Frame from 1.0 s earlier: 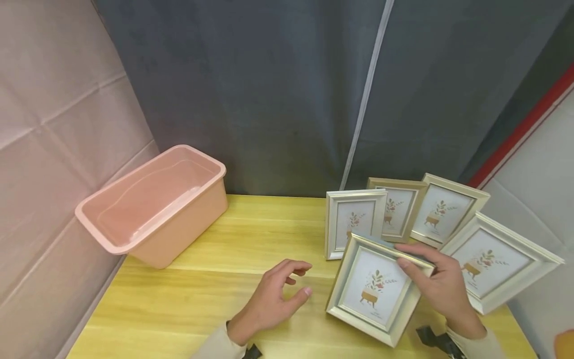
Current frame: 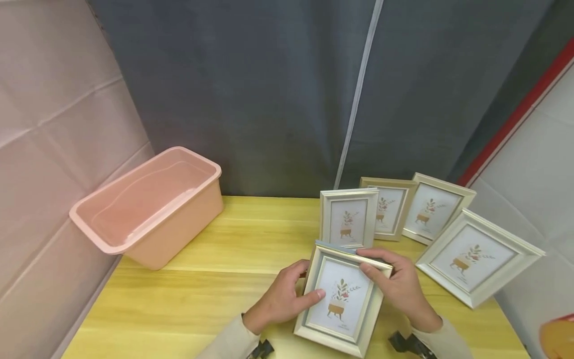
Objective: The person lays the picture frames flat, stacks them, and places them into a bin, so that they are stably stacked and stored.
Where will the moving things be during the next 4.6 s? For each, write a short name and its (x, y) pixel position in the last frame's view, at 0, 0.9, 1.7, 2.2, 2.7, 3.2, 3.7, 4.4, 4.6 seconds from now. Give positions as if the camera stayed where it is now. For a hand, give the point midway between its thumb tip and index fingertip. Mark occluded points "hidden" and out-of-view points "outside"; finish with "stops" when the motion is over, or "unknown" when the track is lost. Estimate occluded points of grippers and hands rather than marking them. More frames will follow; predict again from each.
cream and blue picture frame: (341, 298) (340, 295) (345, 277) (340, 267) (330, 269) (318, 275) (311, 288) (307, 294) (307, 294)
left hand: (326, 282) (322, 291) (306, 285) (296, 276) (288, 273) (271, 263) (266, 268) (267, 272) (268, 273)
right hand: (363, 261) (363, 260) (378, 245) (379, 241) (371, 248) (358, 261) (350, 271) (342, 281) (341, 282)

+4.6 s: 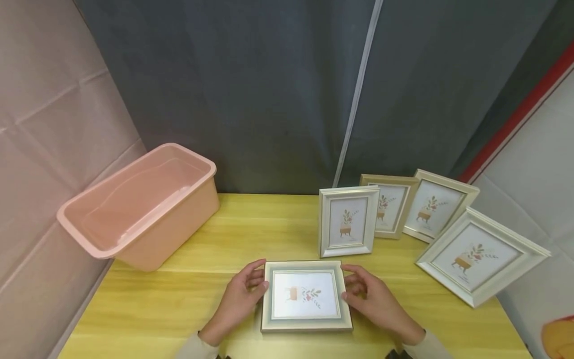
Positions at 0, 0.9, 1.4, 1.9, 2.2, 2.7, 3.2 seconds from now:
right hand: (341, 284) (340, 287) (341, 272) (346, 244) (349, 229) (360, 199) (359, 192)

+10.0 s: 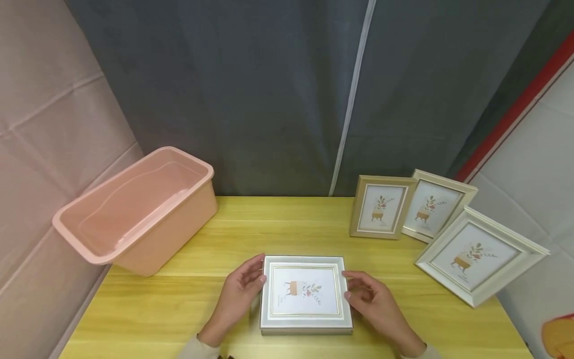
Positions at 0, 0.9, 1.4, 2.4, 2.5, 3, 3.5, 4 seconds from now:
right hand: (344, 287) (342, 289) (353, 279) (409, 247) (416, 246) (460, 236) (502, 231) (536, 229)

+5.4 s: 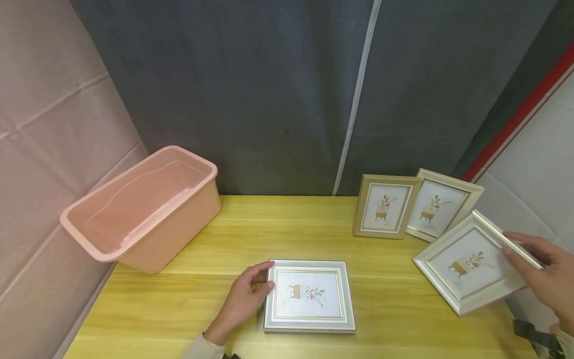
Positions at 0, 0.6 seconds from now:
white picture frame with deer print: (470, 262) (452, 260)
right hand: (507, 240) (493, 238)

